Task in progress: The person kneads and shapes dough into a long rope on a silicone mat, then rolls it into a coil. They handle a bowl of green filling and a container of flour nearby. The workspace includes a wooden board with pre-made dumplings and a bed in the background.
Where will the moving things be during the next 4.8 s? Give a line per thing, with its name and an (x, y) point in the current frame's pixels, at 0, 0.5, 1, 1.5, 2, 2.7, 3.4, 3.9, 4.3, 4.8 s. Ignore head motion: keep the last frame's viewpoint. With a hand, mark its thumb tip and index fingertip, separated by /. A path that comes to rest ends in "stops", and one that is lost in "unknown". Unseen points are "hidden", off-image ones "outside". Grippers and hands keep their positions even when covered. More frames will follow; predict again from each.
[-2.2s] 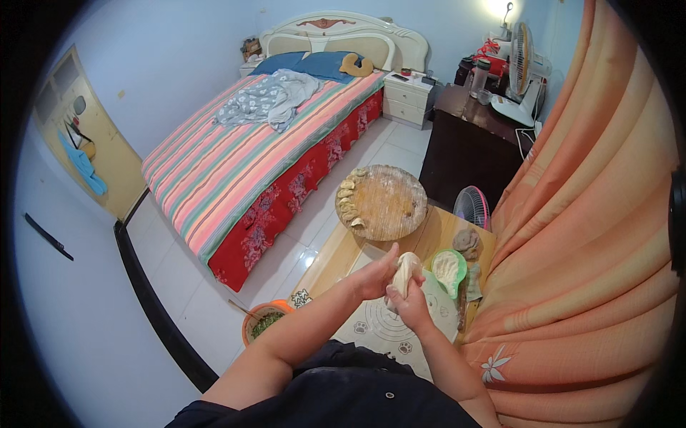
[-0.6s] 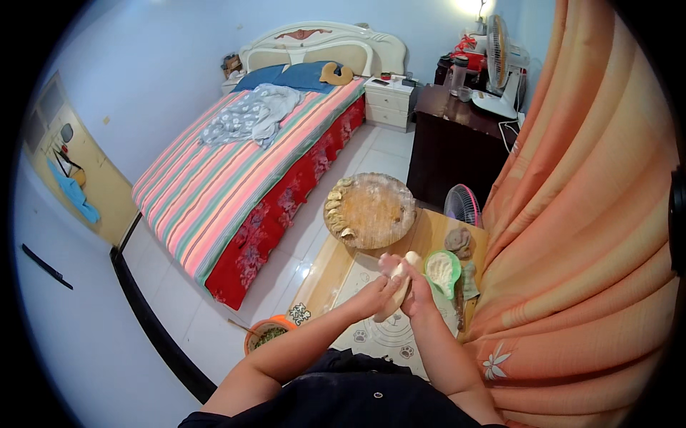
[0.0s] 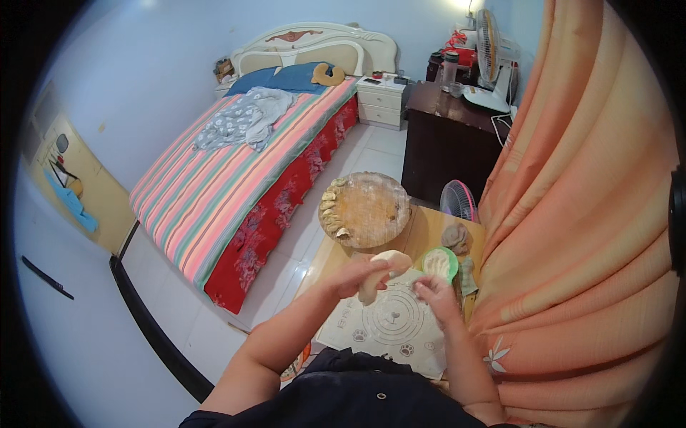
ring of pale dough: (381, 273) (389, 277) (408, 255) (387, 275) (402, 266) (393, 272) (406, 262) (400, 257) (397, 242) (380, 262)
left hand: (391, 261)/(396, 268) (387, 233)/(390, 244) (417, 277)/(414, 283) (387, 233)/(401, 247) (391, 251)/(407, 254) (424, 272)/(412, 244) (409, 263)/(399, 260) (401, 233)/(411, 262) (414, 237)/(415, 234) (377, 218)/(397, 224)
right hand: (408, 292)/(409, 277) (391, 268)/(385, 274) (422, 223)/(404, 225) (380, 287)/(380, 293) (414, 247)/(394, 239) (430, 243)/(402, 234) (436, 225)/(422, 227) (424, 228)/(391, 224) (383, 267)/(375, 276) (369, 292)/(378, 278)

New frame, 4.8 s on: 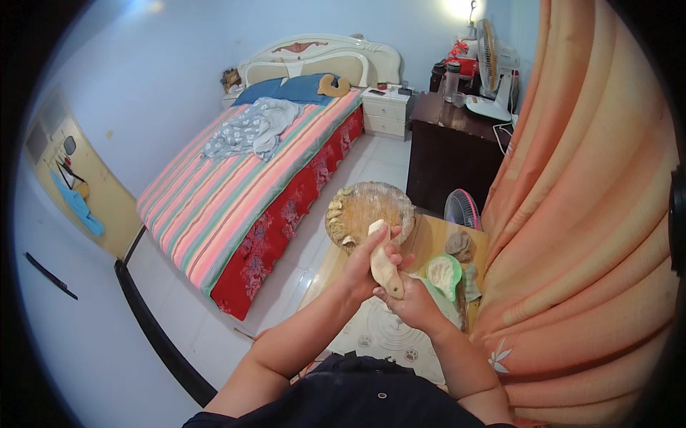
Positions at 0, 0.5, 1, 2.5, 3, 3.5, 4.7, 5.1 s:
ring of pale dough: (384, 265) (383, 268) (400, 275) (433, 274) (433, 270) (400, 277) (395, 276) (394, 270)
left hand: (381, 224)/(399, 229) (368, 229)/(381, 234) (388, 238)/(399, 243) (431, 311)/(425, 313) (432, 277)/(431, 278) (390, 229)/(405, 241) (402, 244)/(411, 255) (403, 244)/(409, 258)
right hand: (373, 294)/(381, 281) (402, 289)/(405, 277) (453, 288)/(450, 293) (451, 239)/(436, 232) (439, 242)/(434, 237) (387, 299)/(385, 298) (382, 296)/(382, 301) (384, 274)/(381, 279)

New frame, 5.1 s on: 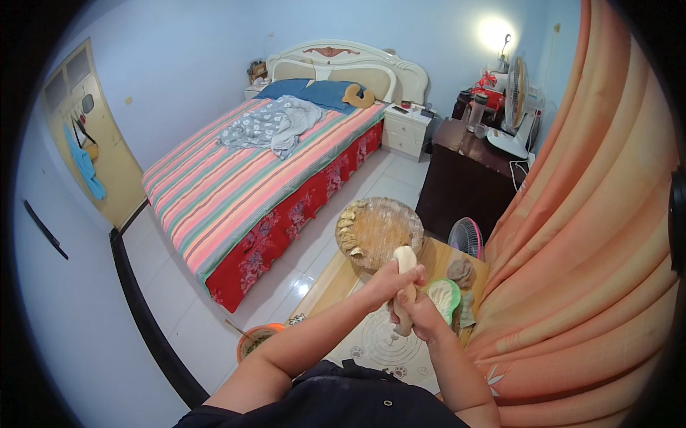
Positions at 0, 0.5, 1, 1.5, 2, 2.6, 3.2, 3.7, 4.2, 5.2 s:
ring of pale dough: (406, 287) (431, 286) (413, 278) (415, 280) (406, 287) (407, 279) (394, 274) (410, 292) (418, 282) (405, 313)
left hand: (419, 264)/(421, 277) (427, 298)/(423, 314) (439, 268)/(439, 258) (412, 233)/(433, 252) (429, 266)/(428, 290) (438, 233)/(438, 264) (398, 202)/(419, 212) (364, 234)/(378, 239) (378, 240)/(396, 232) (386, 276)/(389, 307)
right hand: (397, 289)/(392, 294) (451, 252)/(429, 257) (397, 303)/(397, 304) (409, 287)/(404, 302) (430, 281)/(453, 256) (401, 298)/(399, 300) (406, 306)/(393, 306) (458, 274)/(444, 270) (473, 276)/(465, 262) (458, 296)/(438, 296)

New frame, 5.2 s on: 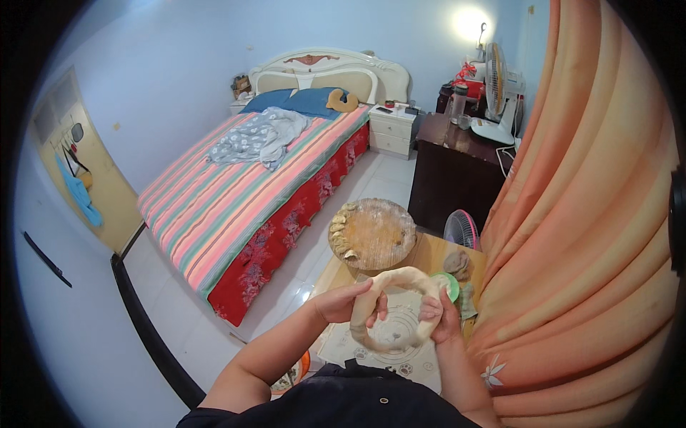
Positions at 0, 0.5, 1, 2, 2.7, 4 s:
ring of pale dough: (397, 309) (397, 307) (387, 301) (386, 272) (409, 284) (414, 273)
left hand: (372, 274)/(379, 304) (373, 302)/(388, 302) (392, 307)/(401, 290) (359, 254)/(362, 254) (396, 277)/(414, 238) (444, 235)/(437, 251)
right hand: (450, 288)/(429, 289) (443, 289)/(427, 277) (396, 286)/(397, 295) (437, 294)/(437, 297) (393, 253)/(403, 280) (416, 311)/(405, 295)

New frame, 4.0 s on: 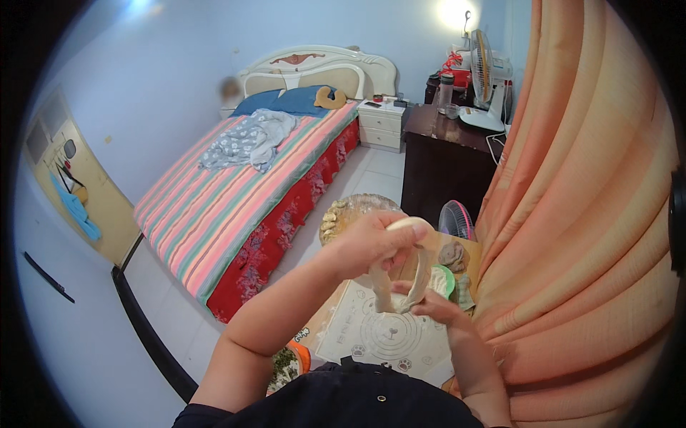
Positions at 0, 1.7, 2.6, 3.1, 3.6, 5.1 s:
ring of pale dough: (401, 267) (381, 263) (388, 264) (394, 272) (385, 285) (390, 332)
left hand: (425, 228)/(420, 245) (373, 227)/(381, 227) (404, 231)/(397, 242) (406, 242)/(402, 247) (383, 266)/(378, 276) (362, 349)/(364, 344)
right hand: (407, 306)/(397, 290) (404, 269)/(397, 267) (398, 272)/(397, 274) (394, 284)/(391, 284) (405, 276)/(406, 273) (386, 357)/(390, 349)

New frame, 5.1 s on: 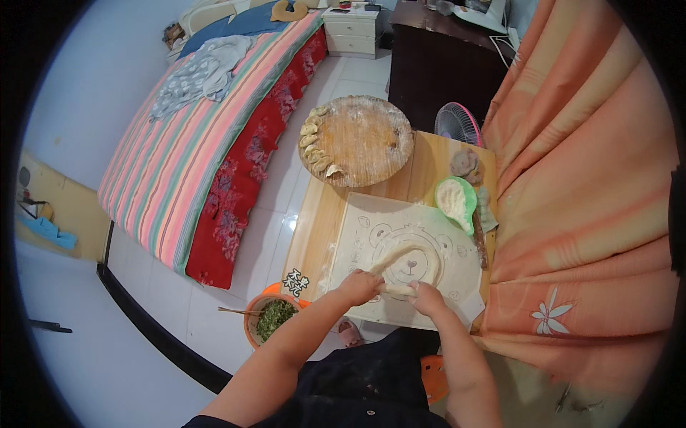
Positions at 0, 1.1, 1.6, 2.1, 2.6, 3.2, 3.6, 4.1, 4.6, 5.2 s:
ring of pale dough: (407, 267) (402, 268) (397, 272) (399, 269) (399, 275) (394, 274) (392, 272) (390, 270) (392, 274) (390, 264)
left hand: (377, 294)/(378, 287) (377, 297)/(379, 287) (356, 299)/(360, 288) (386, 255)/(384, 234) (381, 275)/(382, 252) (375, 282)/(375, 262) (391, 263)/(387, 239) (390, 264)/(390, 243) (392, 271)/(389, 246) (406, 291)/(400, 273)
right hand: (408, 299)/(409, 288) (408, 290)/(408, 281) (401, 300)/(408, 282) (408, 287)/(415, 266) (411, 301)/(416, 282) (409, 297)/(415, 277) (408, 256)/(415, 234) (397, 246)/(398, 228) (394, 262)/(393, 245) (404, 278)/(400, 260)

